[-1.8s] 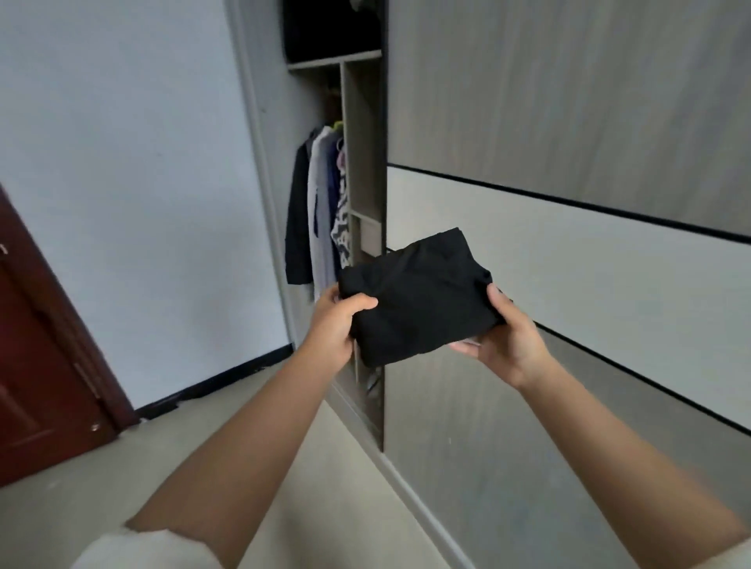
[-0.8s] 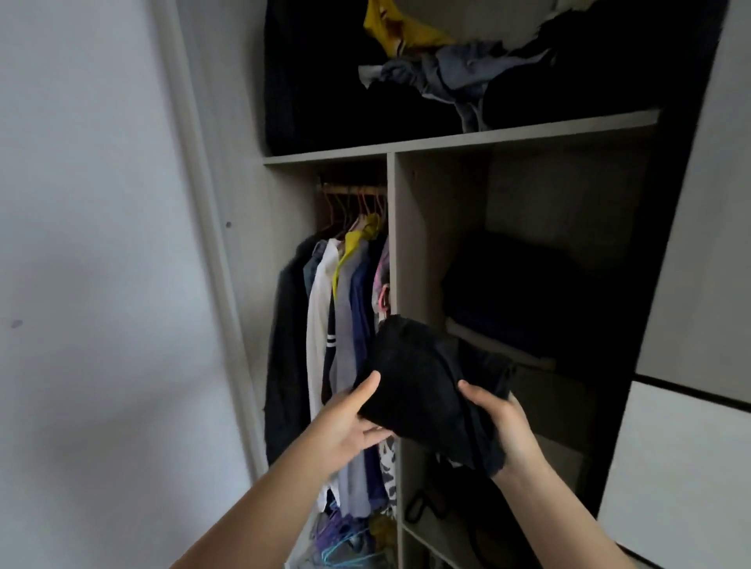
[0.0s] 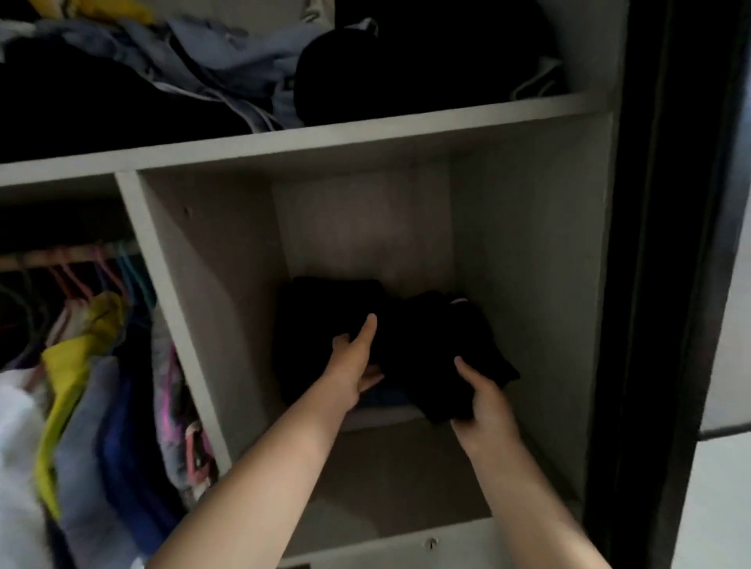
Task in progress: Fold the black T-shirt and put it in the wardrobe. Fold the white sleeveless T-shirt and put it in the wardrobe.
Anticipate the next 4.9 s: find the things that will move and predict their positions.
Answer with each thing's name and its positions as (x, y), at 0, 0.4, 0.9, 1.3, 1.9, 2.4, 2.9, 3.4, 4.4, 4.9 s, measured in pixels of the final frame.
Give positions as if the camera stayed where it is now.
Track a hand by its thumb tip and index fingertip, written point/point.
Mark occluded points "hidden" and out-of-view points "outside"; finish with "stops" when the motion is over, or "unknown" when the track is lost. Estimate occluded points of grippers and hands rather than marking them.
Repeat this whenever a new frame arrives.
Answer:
folded black T-shirt: (444, 352) (445, 293) (430, 316) (437, 332) (412, 337) hidden hidden hidden hidden hidden
left hand: (374, 314)/(358, 330) (372, 334)/(360, 317) (373, 352)/(362, 334) (372, 353)/(362, 333) (395, 391)/(391, 385) outside unknown
right hand: (443, 350)/(446, 351) (447, 289)/(457, 305) (418, 295)/(422, 284) (426, 319)/(435, 309) (463, 383)/(472, 356) unknown

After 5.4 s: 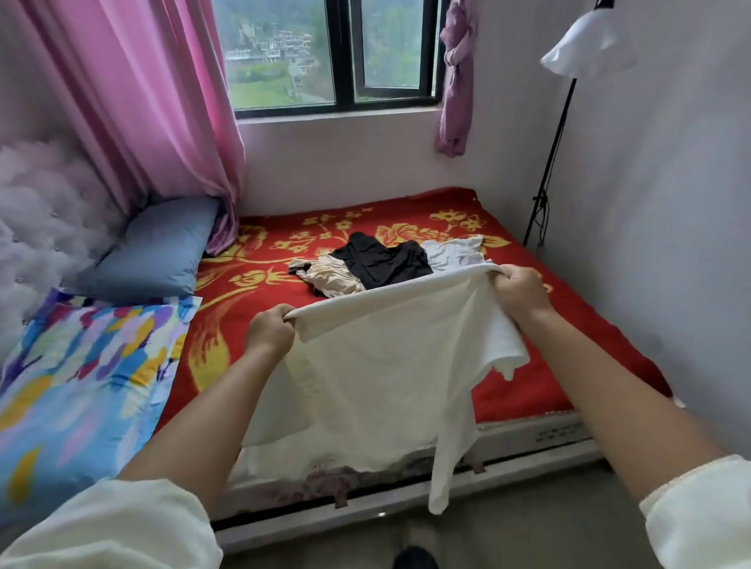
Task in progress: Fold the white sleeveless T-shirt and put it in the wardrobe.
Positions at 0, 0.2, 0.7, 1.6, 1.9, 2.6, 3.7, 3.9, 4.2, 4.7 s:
white sleeveless T-shirt: (387, 370) (373, 342) (359, 270) (356, 223) (337, 224) (345, 218) (313, 217) (312, 227) (302, 230) (358, 242)
left hand: (283, 322)/(296, 319) (312, 281)/(326, 277) (340, 217)/(349, 200) (296, 170)/(297, 165) (273, 148)/(279, 139) (344, 229)/(341, 220) (255, 145)/(259, 142) (279, 150)/(280, 144) (291, 152)/(283, 153) (348, 244)/(353, 246)
right hand: (487, 268)/(489, 290) (466, 288)/(468, 297) (393, 250)/(392, 251) (383, 154)/(386, 147) (380, 129)/(378, 134) (341, 102)/(336, 98) (375, 143)/(392, 135) (308, 191)/(312, 186) (327, 174)/(322, 172) (367, 138)/(354, 138)

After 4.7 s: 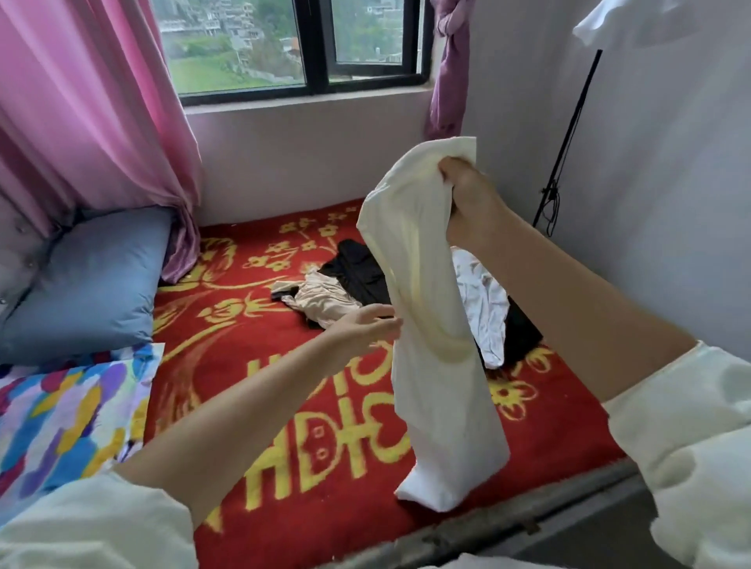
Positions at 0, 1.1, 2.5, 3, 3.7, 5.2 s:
white sleeveless T-shirt: (434, 334) (328, 371) (367, 427) outside (298, 445) (295, 439)
left hand: (405, 325)/(404, 319) (355, 242)/(351, 230) outside/(185, 556) outside (123, 366)/(124, 377) (185, 349)/(184, 347)
right hand: (437, 160)/(421, 164) (350, 280)/(363, 284) (551, 489)/(547, 459) (489, 415)/(514, 414) (314, 292)/(314, 299) (252, 327)/(255, 318)

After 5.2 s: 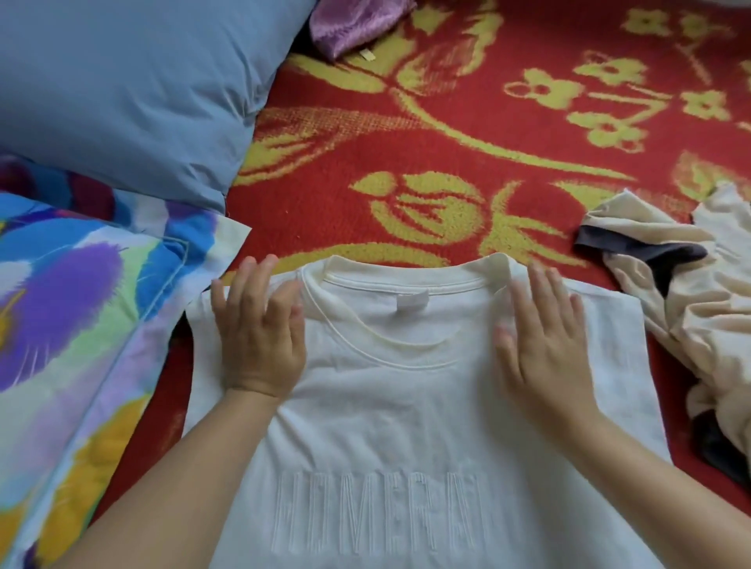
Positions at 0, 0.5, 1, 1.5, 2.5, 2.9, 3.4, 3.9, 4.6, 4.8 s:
white sleeveless T-shirt: (411, 481) (411, 481) (411, 481) (411, 481) outside outside outside outside outside outside
left hand: (290, 292)/(289, 277) (319, 294)/(309, 267) (320, 378)/(288, 332) outside unknown
right hand: (503, 317)/(515, 278) (463, 321)/(490, 286) (506, 471)/(519, 428) outside unknown

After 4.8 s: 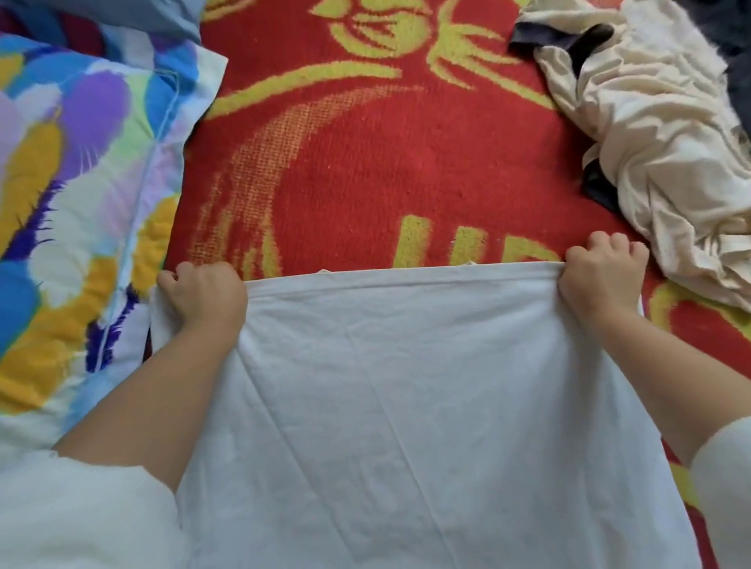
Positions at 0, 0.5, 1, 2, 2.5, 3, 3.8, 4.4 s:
white sleeveless T-shirt: (411, 428) (422, 434) (384, 419) (433, 394) (410, 412) (394, 417) (412, 412) (385, 417)
left hand: (204, 284)/(212, 288) (258, 337)/(255, 285) (447, 547)/(427, 482) outside outside outside outside (437, 518)/(459, 500)
right hand: (585, 275)/(583, 290) (597, 310)/(617, 265) outside outside outside outside outside/(384, 562) outside/(710, 562)

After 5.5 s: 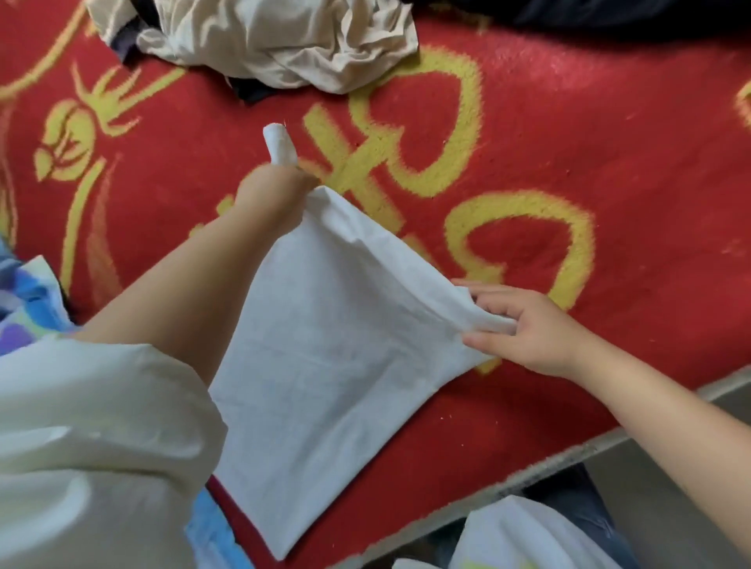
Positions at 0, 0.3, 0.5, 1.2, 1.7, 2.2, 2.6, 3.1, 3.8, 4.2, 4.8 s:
white sleeveless T-shirt: (334, 340) (266, 410) (242, 424) (185, 467) (185, 467) outside (233, 478) (214, 488) (202, 488) (229, 464) (207, 481)
left hand: (288, 197)/(300, 193) (186, 311)/(205, 301) (154, 381)/(165, 365) (209, 508)/(224, 467) (257, 531)/(274, 504) outside (182, 486)/(186, 459) (202, 481)/(200, 480) (192, 474)/(191, 480) (195, 473)/(193, 470) (261, 428)/(238, 395)
right hand: (453, 342)/(456, 339) (324, 489)/(329, 506) (268, 555)/(261, 545) (340, 533)/(311, 512) (350, 447)/(332, 424) (367, 507)/(355, 536) (272, 353)/(273, 336) (291, 390)/(304, 369) (277, 359)/(272, 375) (275, 339)/(284, 334) (321, 435)/(310, 433)

